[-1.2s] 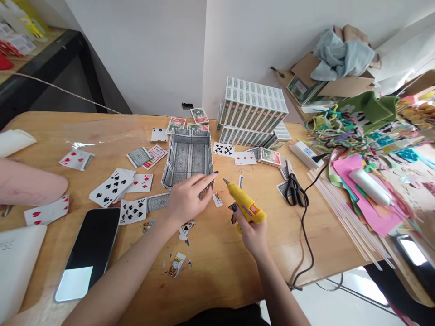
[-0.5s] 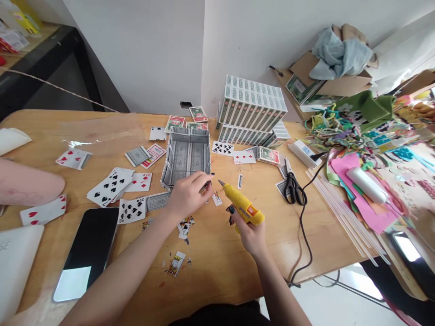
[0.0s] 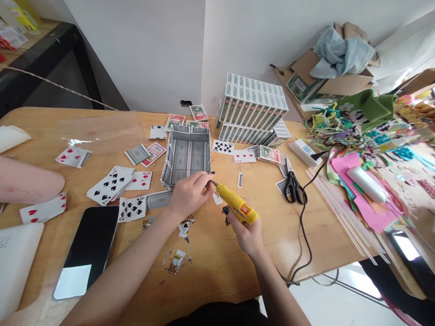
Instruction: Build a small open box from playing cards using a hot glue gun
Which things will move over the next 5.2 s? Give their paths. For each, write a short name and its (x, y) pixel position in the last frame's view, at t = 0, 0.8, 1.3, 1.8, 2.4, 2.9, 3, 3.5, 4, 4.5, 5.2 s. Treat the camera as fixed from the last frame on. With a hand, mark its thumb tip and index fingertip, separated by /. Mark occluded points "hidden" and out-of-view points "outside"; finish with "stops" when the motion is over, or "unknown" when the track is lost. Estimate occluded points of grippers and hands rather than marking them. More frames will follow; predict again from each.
yellow hot glue gun: (237, 204) (225, 207) (230, 200) (221, 200) (226, 199) (225, 198) (225, 198) (225, 198) (229, 198) (240, 198) (239, 198)
left hand: (208, 183)/(214, 178) (209, 186)/(215, 178) (201, 188)/(216, 174) stops
right hand: (226, 210)/(227, 215) (220, 214)/(221, 207) (223, 205)/(217, 207) (231, 196)/(221, 210) (226, 195)/(224, 211) (228, 194)/(222, 203) (227, 194)/(223, 206) (225, 195)/(224, 211) (238, 193)/(224, 199) (264, 196)/(227, 199) (260, 199)/(226, 203)

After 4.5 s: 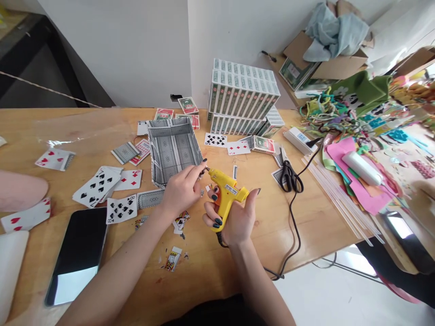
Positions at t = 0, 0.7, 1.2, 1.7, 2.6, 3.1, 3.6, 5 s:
yellow hot glue gun: (226, 189) (227, 189) (228, 190) (228, 191) (241, 187) (241, 177) (243, 184) (243, 184)
small cut card piece: (208, 189) (208, 189) (208, 189) (208, 189) (208, 189) (208, 189) (211, 193) (211, 177)
left hand: (192, 181)/(207, 164) (191, 181)/(208, 163) (191, 181)/(208, 164) (190, 181)/(206, 162) (192, 182)/(207, 161) (177, 172)/(194, 167) (184, 178)/(200, 177) (193, 166)/(207, 159)
right hand: (257, 187)/(218, 192) (254, 190)/(219, 197) (250, 193)/(221, 203) (245, 193)/(224, 205) (255, 187)/(234, 197) (229, 192)/(233, 184) (214, 195)/(209, 195) (213, 178)/(212, 181)

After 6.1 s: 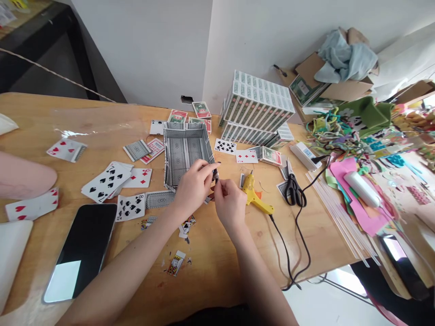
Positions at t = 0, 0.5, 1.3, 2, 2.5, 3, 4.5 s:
open box of playing cards: (188, 155) (187, 156) (191, 154) (194, 154) (195, 155) (203, 157) (203, 157)
small cut card piece: (217, 179) (217, 179) (216, 179) (218, 183) (216, 181) (229, 193) hidden
left hand: (210, 173)/(220, 165) (209, 175)/(218, 169) (210, 167)/(212, 176) (208, 171)/(210, 180) (212, 168)/(212, 177) (228, 175)/(221, 185) (257, 215)/(256, 197)
right hand: (219, 182)/(215, 188) (219, 182)/(214, 185) (219, 182)/(214, 184) (218, 186)/(213, 182) (218, 189)/(214, 190) (234, 199)/(228, 206) (264, 230)/(256, 232)

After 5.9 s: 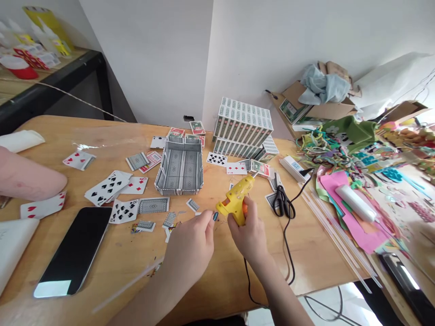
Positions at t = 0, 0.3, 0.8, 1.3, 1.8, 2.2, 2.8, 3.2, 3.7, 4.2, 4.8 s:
yellow hot glue gun: (236, 198) (240, 203) (235, 203) (233, 215) (227, 219) (226, 220) (229, 207) (227, 206) (227, 204) (220, 199) (222, 206)
long translucent glue stick: (146, 273) (176, 250) (213, 223) (148, 251) (146, 260) (146, 263) (141, 270) (142, 273) (141, 273) (130, 281) (127, 281)
left hand: (206, 221)/(214, 224) (215, 218)/(223, 231) (205, 227)/(219, 222) (193, 235)/(209, 236) (194, 236)/(204, 248) (195, 238)/(203, 252) (201, 219)/(204, 231) (201, 221)/(205, 231) (202, 219)/(207, 228) (196, 219)/(202, 223) (198, 221)/(200, 230)
right hand: (234, 214)/(239, 201) (235, 218)/(240, 203) (224, 219)/(229, 205) (227, 229)/(223, 227) (221, 240)/(219, 234) (219, 240)/(220, 239) (226, 244)/(221, 220) (224, 237)/(221, 215) (225, 232)/(221, 221) (219, 226)/(218, 226) (218, 221)/(216, 211)

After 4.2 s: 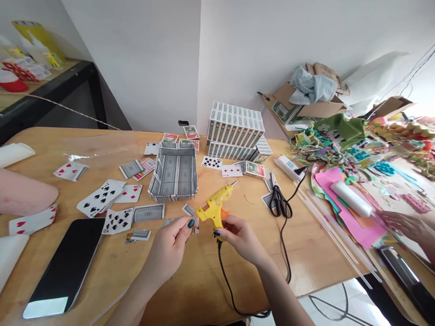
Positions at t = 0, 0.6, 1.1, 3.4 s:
yellow hot glue gun: (215, 203) (217, 210) (216, 216) (249, 190)
long translucent glue stick: (124, 293) (120, 294) hidden (306, 266)
right hand: (215, 231)/(214, 230) (213, 226)/(212, 216) (211, 233)/(213, 231) (240, 193)/(235, 199)

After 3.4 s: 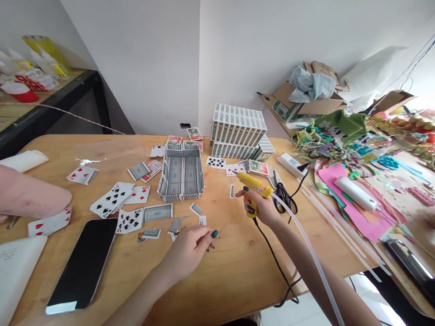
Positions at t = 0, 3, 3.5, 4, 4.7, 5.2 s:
yellow hot glue gun: (254, 187) hidden hidden (251, 197) (240, 199) (239, 200)
long translucent glue stick: (314, 257) (298, 221) (297, 222) (304, 236) (302, 232) (298, 231)
left hand: (215, 232)/(215, 249) (294, 233)/(276, 236) (293, 236)/(275, 236) (228, 222)/(236, 212) (199, 193)/(203, 184) (196, 192)/(203, 183)

